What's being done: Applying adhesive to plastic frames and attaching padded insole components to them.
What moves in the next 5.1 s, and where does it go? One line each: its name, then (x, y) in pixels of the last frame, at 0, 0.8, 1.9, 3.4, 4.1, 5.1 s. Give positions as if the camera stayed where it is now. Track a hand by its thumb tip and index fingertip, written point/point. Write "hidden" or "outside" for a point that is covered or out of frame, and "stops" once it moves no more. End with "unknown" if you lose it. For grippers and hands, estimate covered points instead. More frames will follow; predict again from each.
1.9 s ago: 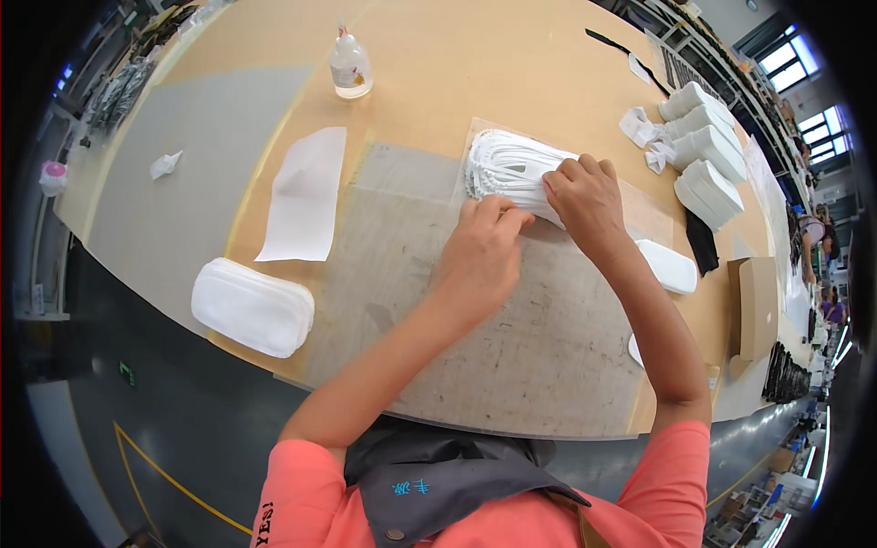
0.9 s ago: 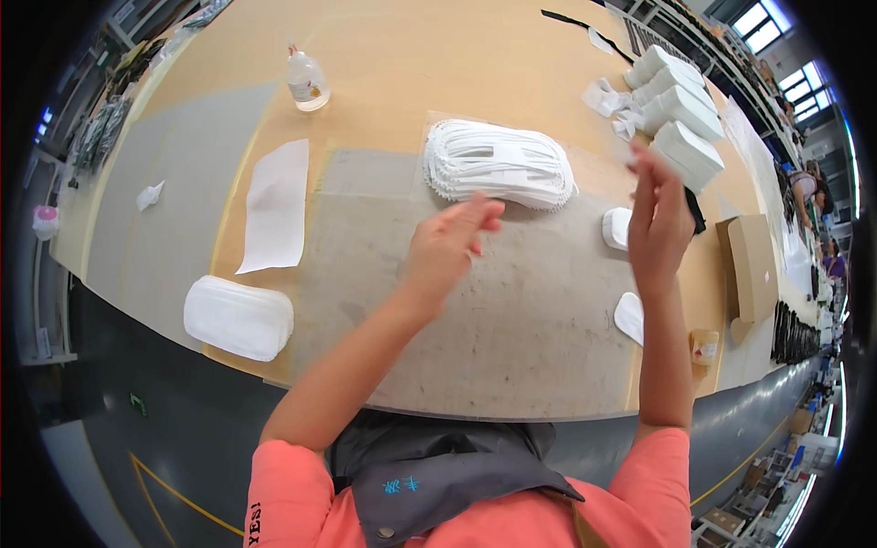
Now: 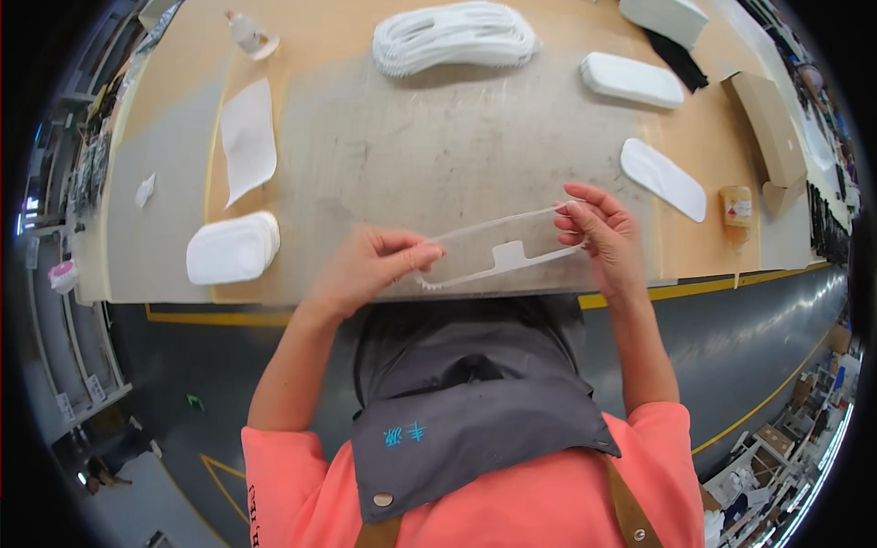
white oval plastic frame with tab: (500, 247) (480, 261) stops
white oval plastic frame with tab: hidden hidden hidden (516, 69) (491, 203) (474, 193)
left hand: (435, 252)/(439, 255) (413, 256)/(402, 241) (426, 206)/(420, 181) (451, 86)/(475, 102) (419, 211)/(419, 215) (419, 228)/(412, 188)
right hand: (576, 206)/(568, 193) (555, 243)/(559, 233) (513, 42)/(513, 38) (570, 91)/(568, 72) (567, 193)/(565, 185) (542, 214)/(549, 178)

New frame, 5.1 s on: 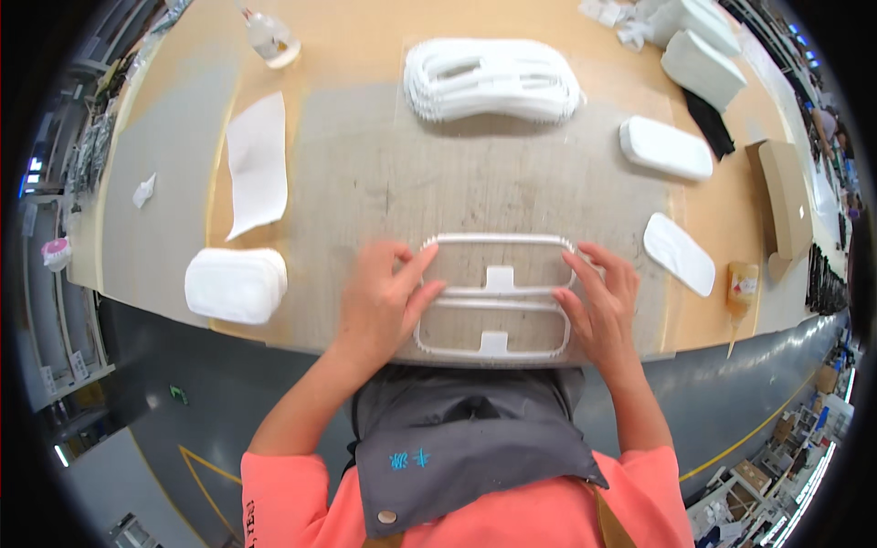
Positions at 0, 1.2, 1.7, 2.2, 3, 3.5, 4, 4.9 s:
white oval plastic frame with tab: hidden hidden outside (575, 73) (484, 215) (495, 194) stops
left hand: (436, 290)/(433, 249) (481, 130)/(478, 87) (480, 134)/(477, 91) (508, 58)/(530, 74) (475, 144)/(516, 188) (433, 199)/(426, 189) (435, 212)/(405, 167) (465, 268)/(445, 196)
right hand: (560, 287)/(573, 253) (513, 76)/(517, 79) outside/(573, 2) (591, 98)/(585, 78) (550, 241)/(524, 221) (561, 192)/(560, 177) (559, 194)/(575, 161) (738, 287)/(752, 276)

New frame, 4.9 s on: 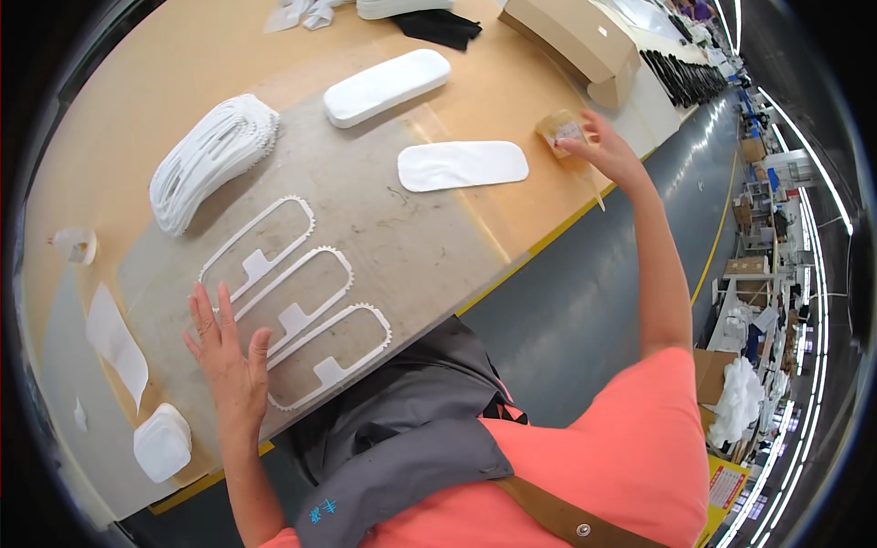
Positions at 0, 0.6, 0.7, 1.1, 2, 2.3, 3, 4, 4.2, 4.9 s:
amber glue squeeze bottle with tape bands: (563, 136) (551, 126) (495, 125) (366, 201) (338, 236) (342, 232) (425, 204) (397, 235) (462, 253) (431, 357)
left hand: (266, 329)/(220, 287) (278, 357)/(238, 322) (283, 358)/(243, 327) (285, 327)/(251, 294) (293, 330)/(258, 289) (293, 332)/(254, 289) (306, 380)/(277, 353) (331, 402)/(304, 378) (344, 412)/(320, 392) (346, 417)/(323, 396)
right hand: (563, 141)/(576, 120) (581, 127)/(543, 105) (541, 127)/(498, 106) (369, 245)/(396, 143) (335, 290)/(363, 170) (333, 286)/(373, 173) (461, 206)/(430, 165) (446, 230)/(401, 207) (501, 267)/(461, 217) (434, 419)/(455, 299)

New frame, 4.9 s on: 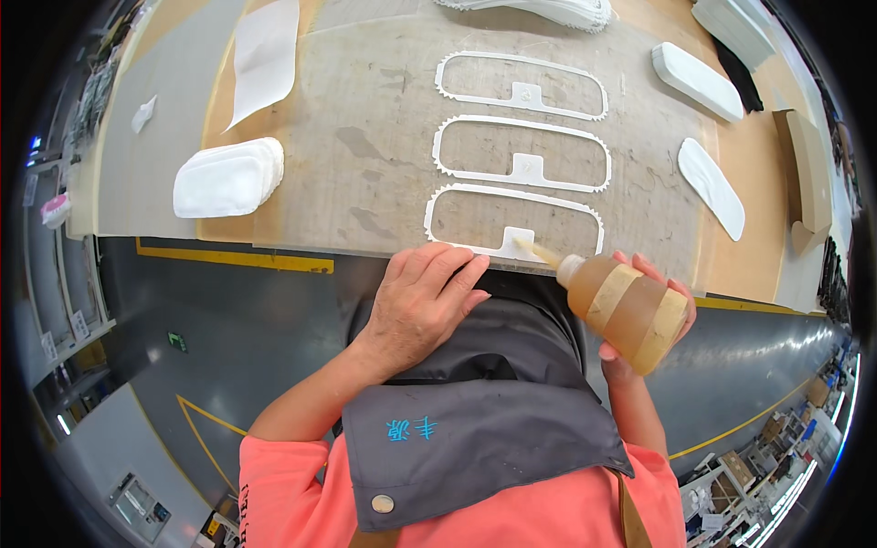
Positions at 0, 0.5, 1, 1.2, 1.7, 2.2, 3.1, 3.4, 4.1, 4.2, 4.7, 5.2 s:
amber glue squeeze bottle with tape bands: (625, 308) (657, 289) (613, 294) (601, 290) (575, 281) (574, 280) (561, 266) (575, 262) (633, 280) (642, 283) (680, 288) (695, 297)
left hand: (476, 297)/(483, 260) (457, 322)/(463, 306) unknown
right hand: (585, 364)/(676, 280) (676, 322)/(676, 254) (606, 345)/(657, 256) (591, 343)/(647, 250) (558, 343)/(627, 233) (550, 345)/(627, 227) (504, 335)/(616, 237) (515, 327)/(635, 235) (581, 333)/(691, 257) (592, 332)/(698, 261) (660, 330)/(723, 267) (691, 330)/(731, 281)

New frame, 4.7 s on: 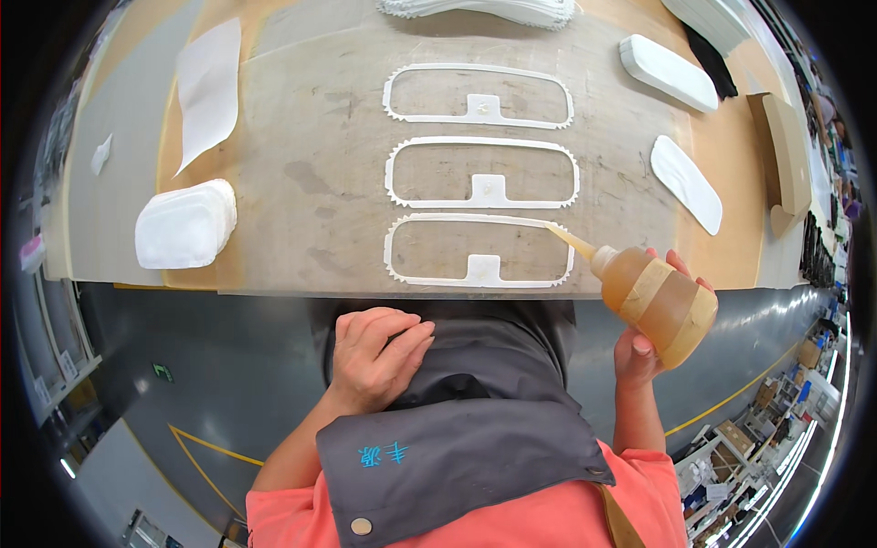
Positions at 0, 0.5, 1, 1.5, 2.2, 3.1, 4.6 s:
amber glue squeeze bottle with tape bands: (656, 301) (673, 305) (670, 321) (658, 327) (616, 315) (624, 243) (540, 211)
left hand: (424, 338)/(428, 326) (428, 336)/(434, 326) (431, 339)/(440, 329) (432, 342)/(439, 333) (429, 344)/(434, 334) (430, 334)/(435, 320) (418, 325)/(419, 310)
right hand: (636, 351)/(702, 272) (670, 344)/(710, 282) (673, 356)/(701, 294) (667, 361)/(685, 295) (622, 353)/(650, 276) (630, 282)/(660, 209) (511, 283)/(613, 154)

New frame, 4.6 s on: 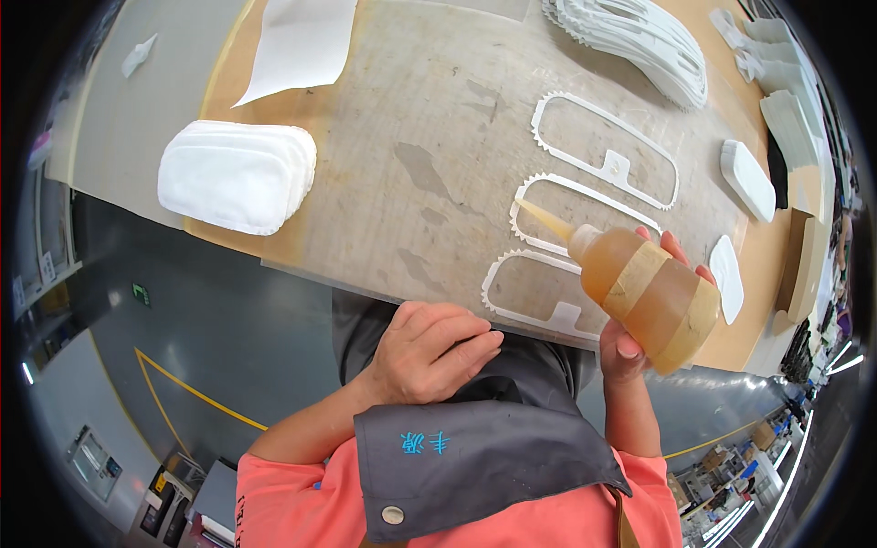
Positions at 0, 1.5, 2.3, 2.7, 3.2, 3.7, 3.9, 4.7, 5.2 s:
amber glue squeeze bottle with tape bands: (645, 293) (703, 319) (716, 333) (706, 347) (696, 348) (678, 335) (671, 325) (703, 249) (687, 226)
left hand: (483, 348)/(497, 339) (489, 347)/(507, 337) (502, 352)/(519, 343) (504, 358)/(519, 351) (503, 362)/(517, 355) (497, 362)/(516, 354) (494, 361)/(512, 352) (498, 330)/(519, 318) (497, 328)/(515, 317)
right hand: (618, 356)/(706, 261) (682, 355)/(745, 310) (716, 360)/(742, 324) (709, 375)/(728, 335) (703, 377)/(716, 333) (685, 368)/(703, 315) (680, 359)/(694, 299) (713, 282)/(722, 226) (697, 264)/(719, 199)

